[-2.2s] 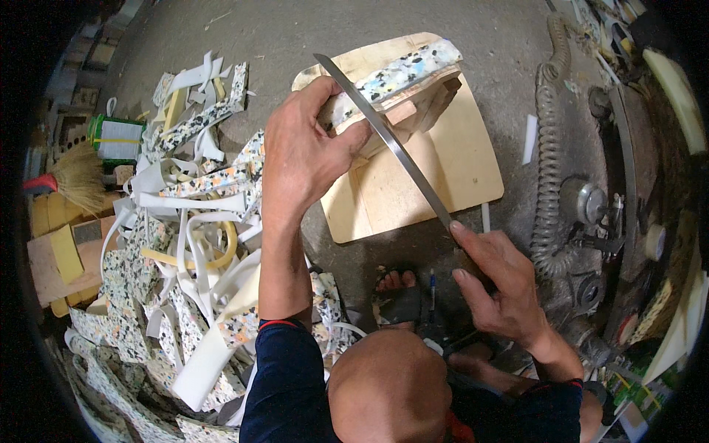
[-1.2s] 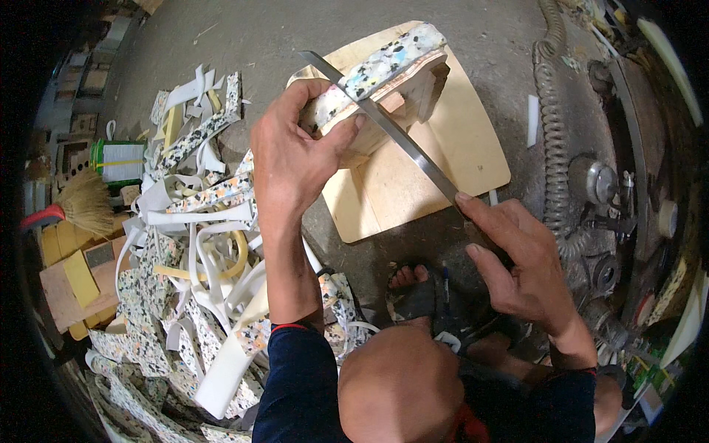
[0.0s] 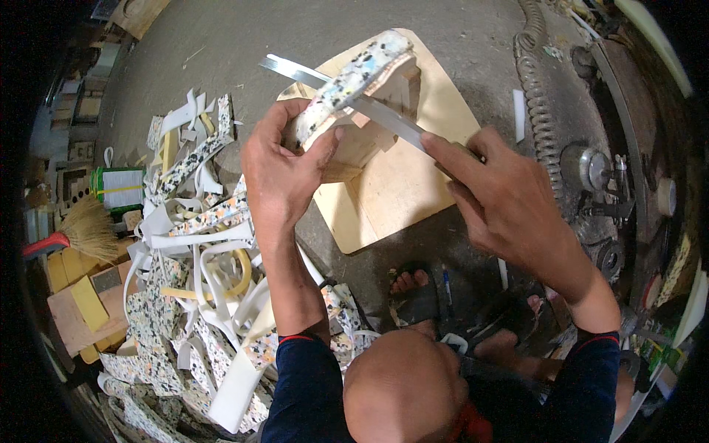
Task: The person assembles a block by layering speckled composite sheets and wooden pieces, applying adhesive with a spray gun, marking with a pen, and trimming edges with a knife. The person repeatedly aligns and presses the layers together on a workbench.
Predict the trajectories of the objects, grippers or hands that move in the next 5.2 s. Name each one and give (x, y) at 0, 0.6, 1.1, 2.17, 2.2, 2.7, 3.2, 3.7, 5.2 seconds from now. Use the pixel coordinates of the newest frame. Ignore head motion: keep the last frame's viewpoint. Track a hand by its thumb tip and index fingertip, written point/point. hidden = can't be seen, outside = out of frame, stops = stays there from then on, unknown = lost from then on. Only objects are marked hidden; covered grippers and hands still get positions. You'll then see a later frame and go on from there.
long knife with wooden handle: (392, 122) (424, 122) (421, 116) (410, 103) (408, 103) (413, 93) (446, 104) (543, 99) (440, 6)
wooden block with speckled foam layer: (361, 106) (362, 108) (382, 100) (386, 106) (384, 106) (381, 106) (377, 109) (357, 99) (355, 84)
speckled foam trimming strip: (360, 70) (360, 70) (370, 61) (368, 67) (363, 67) (358, 64) (355, 65) (335, 44) hidden
left hand: (338, 131)/(313, 109) (336, 133)/(309, 109) (364, 92)/(331, 83) (370, 94)/(337, 84) (368, 93)/(336, 83) (363, 87)/(330, 77) (360, 87)/(322, 76) (360, 126)/(297, 62) (302, 100)/(281, 77)
right hand: (471, 186)/(434, 138) (492, 195)/(468, 145) (493, 192)/(465, 141) (484, 186)/(451, 134) (482, 184)/(447, 134) (500, 171)/(457, 125) (529, 185)/(494, 138) (538, 145)/(549, 106) (430, 41)/(450, 1)

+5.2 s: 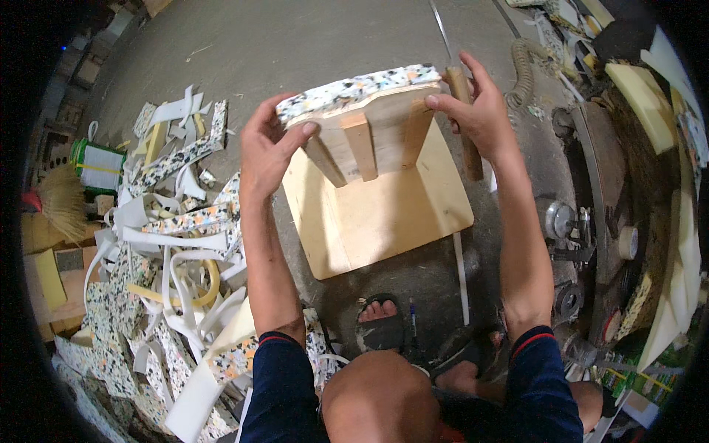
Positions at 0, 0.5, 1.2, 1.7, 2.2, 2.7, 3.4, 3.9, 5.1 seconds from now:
long knife with wooden handle: (452, 64) (378, 179) (376, 205) (350, 173) (353, 166) (371, 170) (409, 179) (421, 172) (432, 155)
wooden block with speckled foam layer: (363, 122) (361, 121) (365, 123) (372, 127) (372, 126) (369, 125) (368, 124) (372, 126) (381, 125)
left hand: (313, 126)/(295, 98) (325, 146)/(299, 123) (322, 150)/(301, 128) (332, 157)/(312, 133) (335, 156)/(311, 134) (332, 152)/(306, 129) (327, 149)/(300, 128) (332, 153)/(306, 131) (349, 126)/(331, 116)
right hand: (437, 95)/(460, 61) (431, 265)/(417, 215) (431, 290)/(417, 242) (409, 247)/(388, 199) (415, 242)/(393, 196) (433, 244)/(411, 199) (461, 250)/(446, 205) (476, 241)/(454, 196) (492, 223)/(467, 183)

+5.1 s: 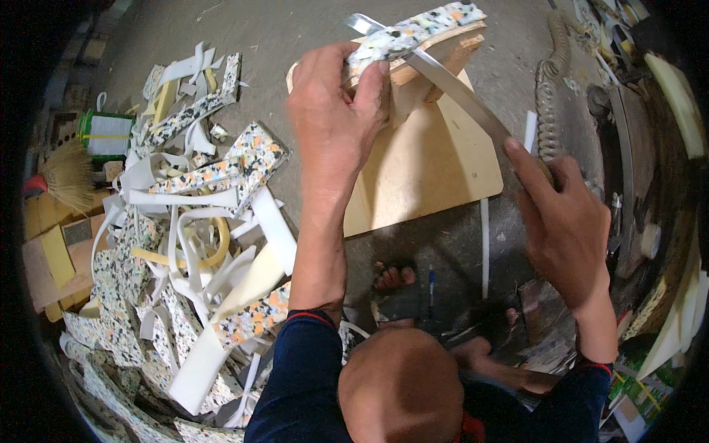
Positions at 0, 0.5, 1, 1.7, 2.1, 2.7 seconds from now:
long knife with wooden handle: (474, 107) (483, 104) (562, 96) (603, 285) hidden hidden
wooden block with speckled foam layer: (417, 69) (421, 68) (416, 69) (349, 68) (322, 115) (341, 154)
metal spray gun with coiled hose: (590, 209) (590, 209) (590, 209) (590, 209) (590, 209) (602, 221)
left hand: (378, 66)/(357, 56) (383, 67)/(361, 54) (368, 59)/(341, 46) (277, 71)/(273, 73) (264, 55)/(265, 57) (379, 104)/(360, 87)
right hand: (534, 194)/(513, 144) (540, 191)/(522, 143) (586, 190)/(580, 140) (583, 327)/(596, 320) (561, 286)/(582, 281) (590, 236)/(592, 240)

